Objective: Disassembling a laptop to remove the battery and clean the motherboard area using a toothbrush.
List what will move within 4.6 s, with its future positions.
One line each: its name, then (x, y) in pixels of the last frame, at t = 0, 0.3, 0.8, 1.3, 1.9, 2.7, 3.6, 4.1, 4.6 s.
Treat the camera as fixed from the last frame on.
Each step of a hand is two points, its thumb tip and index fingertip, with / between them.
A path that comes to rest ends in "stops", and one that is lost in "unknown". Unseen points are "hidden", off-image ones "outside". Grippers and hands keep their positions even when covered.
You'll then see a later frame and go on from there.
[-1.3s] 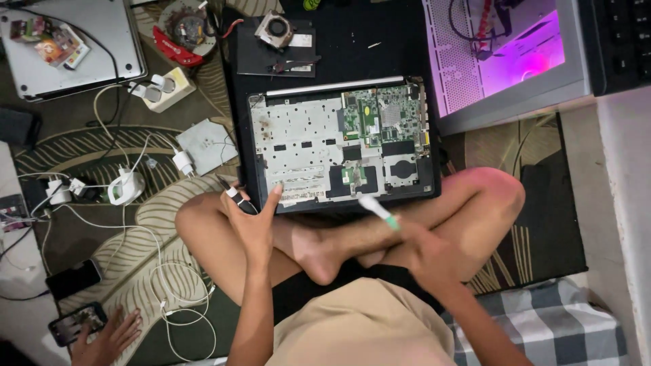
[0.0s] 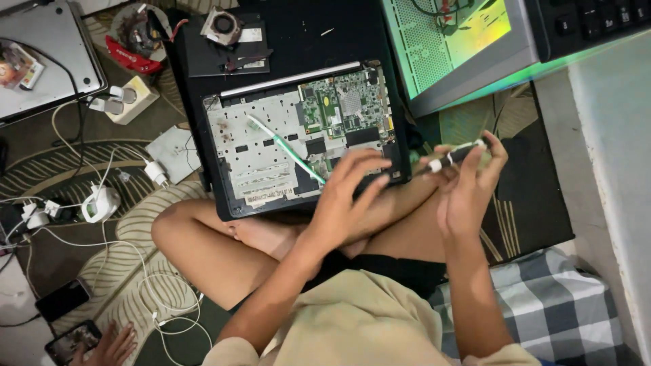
black and silver screwdriver: (451, 159) (443, 128) (426, 126) (413, 131) (411, 132) (407, 128) (411, 130) (411, 128) (434, 130)
left hand: (386, 183)/(390, 156) (394, 155)/(385, 117) (395, 154)/(385, 118) (394, 153)/(385, 116) (394, 154)/(385, 119) (395, 155)/(385, 120) (392, 152)/(389, 134) (392, 152)/(389, 135) (390, 148)/(388, 143)
right hand: (485, 152)/(492, 134) (427, 133)/(485, 109) (412, 135)/(456, 108) (399, 136)/(432, 112) (398, 138)/(431, 111) (395, 141)/(427, 104) (400, 143)/(435, 110) (400, 141)/(436, 109) (416, 143)/(480, 111)

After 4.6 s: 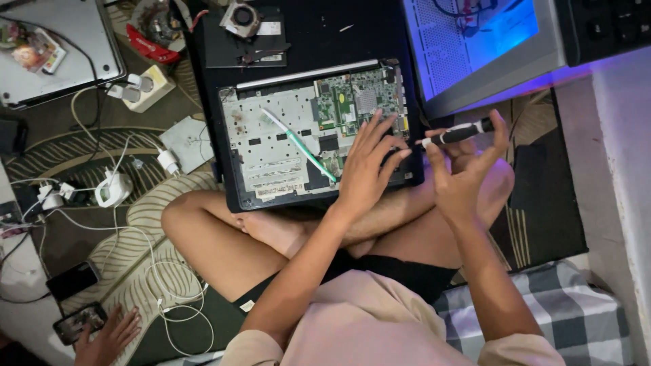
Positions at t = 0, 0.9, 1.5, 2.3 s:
black and silver screwdriver: (454, 134) (475, 169) (473, 168) (488, 167)
left hand: (408, 150)/(405, 145) (327, 23)/(329, 15) (393, 185)/(388, 166) (383, 189)/(380, 173)
right hand: (433, 147)/(503, 117) (457, 174)/(508, 164) (456, 171)/(509, 161) (462, 164)/(522, 157)

